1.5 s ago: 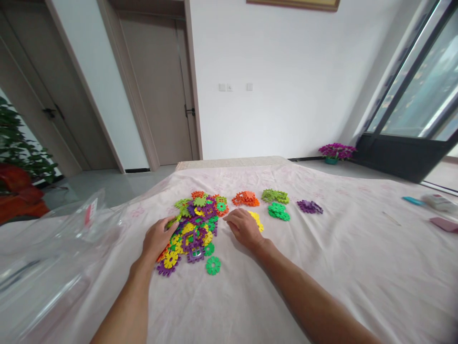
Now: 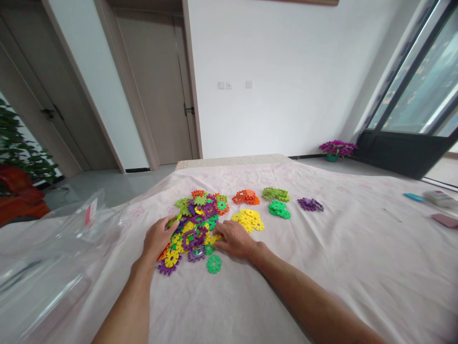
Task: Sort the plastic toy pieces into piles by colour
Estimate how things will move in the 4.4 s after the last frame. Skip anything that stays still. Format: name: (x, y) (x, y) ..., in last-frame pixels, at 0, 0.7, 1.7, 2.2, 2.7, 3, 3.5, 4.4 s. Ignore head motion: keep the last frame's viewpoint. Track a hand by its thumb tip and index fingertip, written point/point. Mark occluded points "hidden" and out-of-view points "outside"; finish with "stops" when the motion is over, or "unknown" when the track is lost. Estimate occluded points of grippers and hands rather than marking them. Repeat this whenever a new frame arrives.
yellow plastic gear piece: (212, 240) (244, 215) hidden hidden hidden hidden hidden hidden
purple plastic frame piece: hidden hidden (215, 218) (283, 196) (325, 206) stops
green plastic gear piece: (213, 222) (213, 222) (213, 222) (213, 222) (213, 222) (213, 222) (212, 220) (255, 204)
right hand: (215, 244)/(216, 236) (242, 213)/(240, 214) (225, 222)/(219, 221) (285, 199)/(290, 196) unknown

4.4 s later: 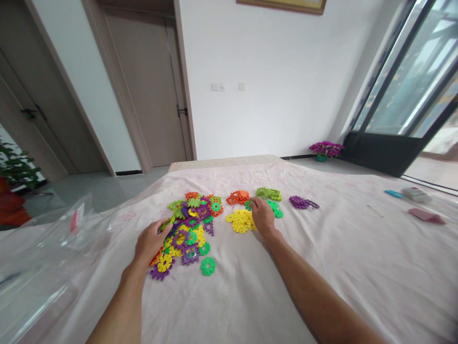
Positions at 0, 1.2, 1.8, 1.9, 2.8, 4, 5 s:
yellow plastic gear piece: hidden hidden (213, 230) (215, 229) (232, 220) hidden hidden
purple plastic toothed piece: (209, 228) (209, 228) (209, 228) (209, 228) (209, 228) (210, 225) (299, 202)
right hand: (252, 202)/(248, 200) (212, 235)/(208, 223) (212, 233)/(210, 230) (214, 230)/(211, 229) (229, 218)/(225, 216) (213, 232)/(215, 233) (301, 201)/(304, 197)

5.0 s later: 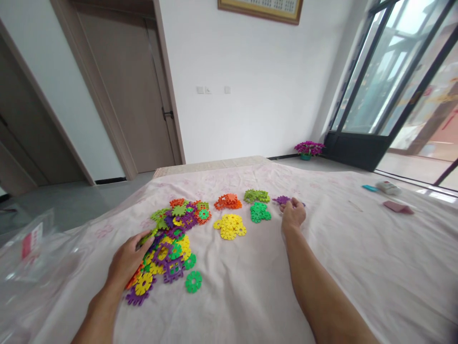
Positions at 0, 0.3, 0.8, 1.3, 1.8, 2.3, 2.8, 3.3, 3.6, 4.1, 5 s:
green plastic gear piece: (190, 261) (190, 261) (190, 261) (188, 263) (200, 231) (254, 206) hidden hidden hidden hidden hidden
green plastic gear piece: (204, 214) (204, 214) (204, 214) (204, 214) (204, 214) (204, 214) (204, 214) (204, 214) (205, 217) (203, 223) (202, 230)
left hand: (152, 238)/(150, 232) (152, 238)/(150, 232) (152, 237)/(150, 232) (152, 237)/(150, 231) (152, 237)/(150, 231) (152, 237)/(151, 231) (152, 237)/(150, 231) (151, 237)/(151, 231) (152, 237)/(151, 231) (151, 237)/(150, 231) (145, 245)/(151, 236)

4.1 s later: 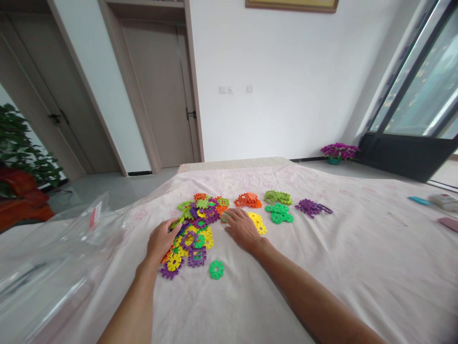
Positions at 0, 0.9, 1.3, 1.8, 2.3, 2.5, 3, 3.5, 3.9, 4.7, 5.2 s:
green plastic gear piece: (225, 218) (223, 224) (263, 208) hidden hidden hidden hidden hidden hidden hidden hidden
orange plastic toothed piece: hidden hidden (224, 223) (224, 223) (224, 223) (224, 223) (224, 223) (224, 223) (224, 223) (235, 209) (252, 200)
left hand: (179, 225)/(178, 220) (175, 231)/(179, 223) stops
right hand: (225, 229)/(221, 219) (226, 225)/(227, 226) (270, 209)/(266, 209) (264, 214)/(268, 206) (272, 215)/(276, 213) (271, 207)/(274, 206) (273, 200)/(271, 199) (308, 208)/(302, 207) (250, 214)/(244, 211) (239, 207)/(239, 214) (258, 201)/(259, 199)

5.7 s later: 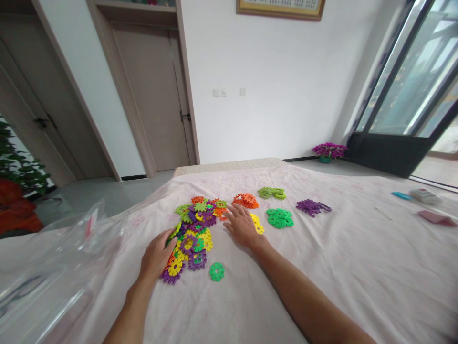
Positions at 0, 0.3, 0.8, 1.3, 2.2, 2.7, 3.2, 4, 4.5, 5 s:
orange plastic gear piece: (221, 214) (221, 215) (222, 217) (241, 202) hidden hidden hidden hidden hidden hidden
green plastic gear piece: (217, 271) (217, 271) (217, 271) (217, 271) (216, 271) (221, 235) (277, 206) hidden hidden hidden
yellow plastic gear piece: hidden hidden hidden hidden (206, 239) (206, 239) (206, 239) (206, 239) (207, 240) (223, 222)
left hand: (174, 238)/(175, 230) (174, 237)/(175, 229) (174, 238)/(175, 229) (174, 237)/(175, 229) (174, 237)/(175, 230) (174, 237)/(175, 229) (174, 237)/(175, 230) (174, 237)/(175, 229) (184, 236)/(181, 226) (186, 232)/(185, 219)
right hand: (226, 223)/(224, 214) (221, 230)/(223, 223) (220, 225)/(225, 224) (247, 199)/(244, 205) (218, 275)/(212, 262) (221, 238)/(219, 236) (280, 204)/(279, 201) (209, 247)/(203, 238) (206, 250)/(205, 241) (228, 221)/(228, 225)

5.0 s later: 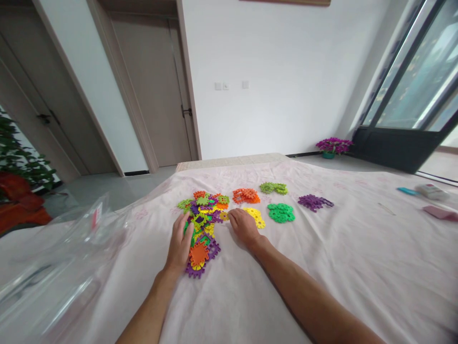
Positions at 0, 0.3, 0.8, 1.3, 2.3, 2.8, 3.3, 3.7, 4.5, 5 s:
yellow plastic gear piece: (225, 216) (247, 206) hidden hidden hidden hidden hidden hidden hidden hidden
purple square frame piece: (204, 240) (204, 240) (204, 240) (205, 239) (238, 205) (290, 196) (309, 201) hidden hidden hidden
small green plastic gear piece: (205, 241) (205, 241) (205, 241) (205, 241) (205, 241) (205, 241) (205, 241) (205, 241) (238, 211) (273, 208)
left hand: (189, 225)/(188, 213) (172, 230)/(171, 224) (176, 232)/(177, 226) stops
right hand: (230, 215)/(229, 219) (253, 205)/(252, 210) (248, 206)/(249, 213) (212, 250)/(203, 241) (245, 202)/(242, 205) (299, 198)/(296, 197) (289, 196)/(287, 193) (223, 234)/(217, 229) (240, 210)/(235, 207) (282, 200)/(277, 197)

